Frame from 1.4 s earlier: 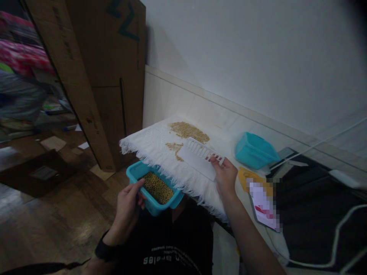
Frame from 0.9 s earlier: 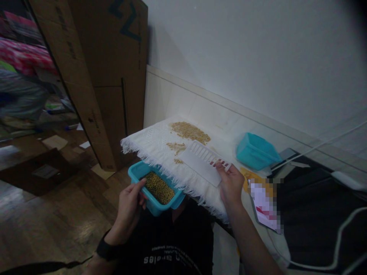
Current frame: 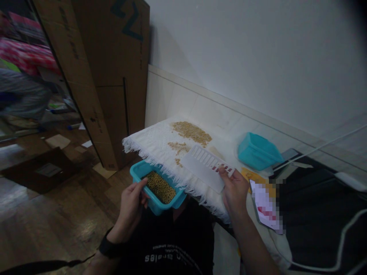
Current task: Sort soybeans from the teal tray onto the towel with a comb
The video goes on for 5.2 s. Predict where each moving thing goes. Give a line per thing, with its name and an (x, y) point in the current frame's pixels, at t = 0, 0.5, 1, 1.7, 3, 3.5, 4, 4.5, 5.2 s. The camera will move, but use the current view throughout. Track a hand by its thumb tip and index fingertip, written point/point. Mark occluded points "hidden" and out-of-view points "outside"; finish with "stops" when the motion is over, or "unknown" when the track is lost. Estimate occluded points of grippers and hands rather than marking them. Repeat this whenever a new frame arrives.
white plastic comb: (206, 167) (202, 167) (196, 164) (201, 162) (199, 164) (194, 169) (206, 166) (198, 156) (193, 157)
right hand: (220, 168)/(220, 165) (216, 169)/(216, 166) (209, 165)/(208, 163) (214, 163)/(213, 162) (212, 166)/(211, 164) (209, 170)/(208, 167) (219, 167)/(219, 165) (208, 156)/(208, 155) (204, 156)/(203, 155)

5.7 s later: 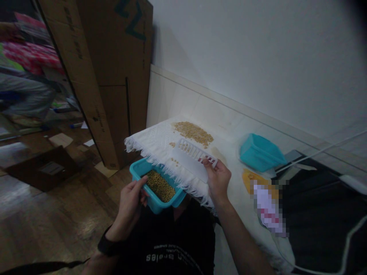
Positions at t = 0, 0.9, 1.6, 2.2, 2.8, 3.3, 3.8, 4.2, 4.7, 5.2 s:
teal tray of soybeans: (158, 187) (157, 187) (157, 187) (156, 186) (154, 186) (149, 181) (150, 181) (155, 185) stops
white plastic comb: (192, 159) (202, 154) (196, 154) (192, 151) (186, 151) (178, 152) (195, 148) (203, 143) (199, 145) (196, 146)
left hand: (147, 178)/(144, 191) (148, 178)/(145, 192) (148, 177)/(145, 192) (147, 177)/(145, 191) (145, 177)/(143, 190) (140, 173)/(138, 186) (141, 173)/(138, 186) (146, 174)/(143, 188) stops
right hand: (204, 160)/(203, 159) (213, 154)/(212, 153) (205, 154)/(205, 154) (201, 151)/(201, 151) (195, 153)/(195, 153) (187, 154)/(187, 153) (207, 151)/(207, 150) (211, 145)/(210, 146) (208, 146)/(207, 146) (206, 147)/(204, 147)

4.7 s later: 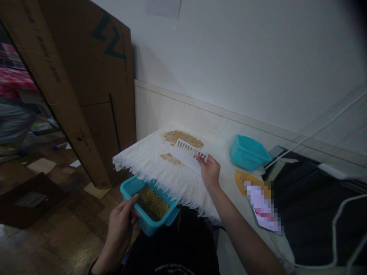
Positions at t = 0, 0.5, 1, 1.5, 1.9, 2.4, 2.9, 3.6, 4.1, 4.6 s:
white plastic comb: (189, 155) (186, 156) (186, 159) (199, 165) (197, 169) (197, 171) (198, 173) (194, 174) (187, 180) (193, 171)
left hand: (139, 195)/(136, 211) (140, 195)/(137, 210) (140, 196)/(137, 213) (142, 196)/(138, 212) (144, 198)/(141, 212) (144, 198)/(141, 214) stops
right hand: (197, 156)/(197, 155) (195, 157)/(194, 157) (197, 159)/(196, 158) (211, 163)/(211, 163) (209, 169)/(208, 167) (210, 169)/(209, 168) (211, 170)/(210, 170) (205, 174)/(205, 171) (200, 180)/(200, 177) (203, 173)/(203, 171)

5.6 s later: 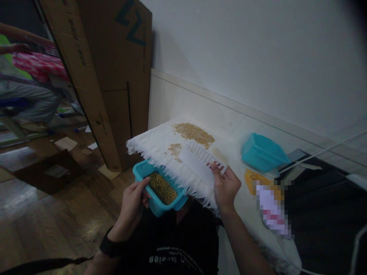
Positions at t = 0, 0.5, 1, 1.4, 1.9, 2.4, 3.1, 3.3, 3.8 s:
teal tray of soybeans: (161, 189) (160, 189) (161, 189) (161, 188) (161, 189) (160, 188) (156, 186) stops
white plastic comb: (201, 161) (195, 162) (192, 163) (186, 166) (197, 163) (205, 159) (193, 151) (190, 152) (190, 156)
right hand: (212, 165)/(211, 164) (205, 163)/(205, 163) (202, 166)/(201, 165) (197, 171)/(197, 168) (207, 165)/(206, 165) (215, 159)/(215, 159) (202, 153)/(204, 154) (199, 153)/(201, 155) (198, 157)/(200, 158)

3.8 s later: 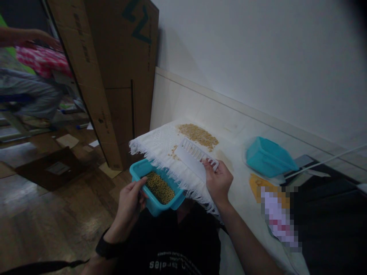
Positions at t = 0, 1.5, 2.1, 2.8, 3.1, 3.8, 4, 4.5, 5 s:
teal tray of soybeans: (158, 188) (158, 188) (157, 188) (157, 187) (157, 187) (155, 186) (153, 185) (153, 185) (149, 182)
white plastic comb: (196, 159) (195, 163) (192, 163) (193, 155) (189, 151) (183, 149) (185, 148) (183, 150) (181, 152)
left hand: (147, 178)/(145, 192) (147, 178)/(144, 193) (147, 177)/(143, 191) (146, 177)/(143, 191) (146, 177)/(143, 192) (144, 177)/(141, 190) (143, 176)/(140, 189) (144, 176)/(140, 190) (140, 174)/(137, 186)
right hand: (205, 161)/(206, 162) (205, 166)/(206, 166) (201, 166)/(203, 167) (201, 157)/(203, 158) (198, 152)/(199, 154) (190, 149)/(192, 153) (192, 149)/(193, 152) (190, 150)/(192, 153) (188, 155)/(189, 154)

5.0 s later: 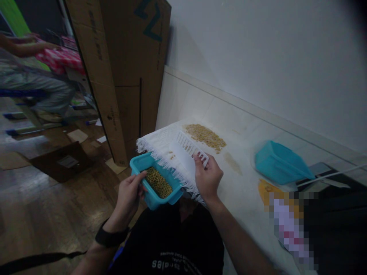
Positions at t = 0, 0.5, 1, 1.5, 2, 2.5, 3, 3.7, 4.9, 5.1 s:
white plastic comb: (189, 153) (181, 154) (193, 152) (192, 165) (206, 165) (219, 165) (221, 159) hidden (225, 150) (223, 149)
right hand: (196, 157)/(197, 155) (189, 159)/(190, 156) (201, 159)/(202, 160) (200, 167)/(202, 175) (214, 165)/(218, 173) (228, 165)/(231, 171) (230, 158)/(234, 163) unknown

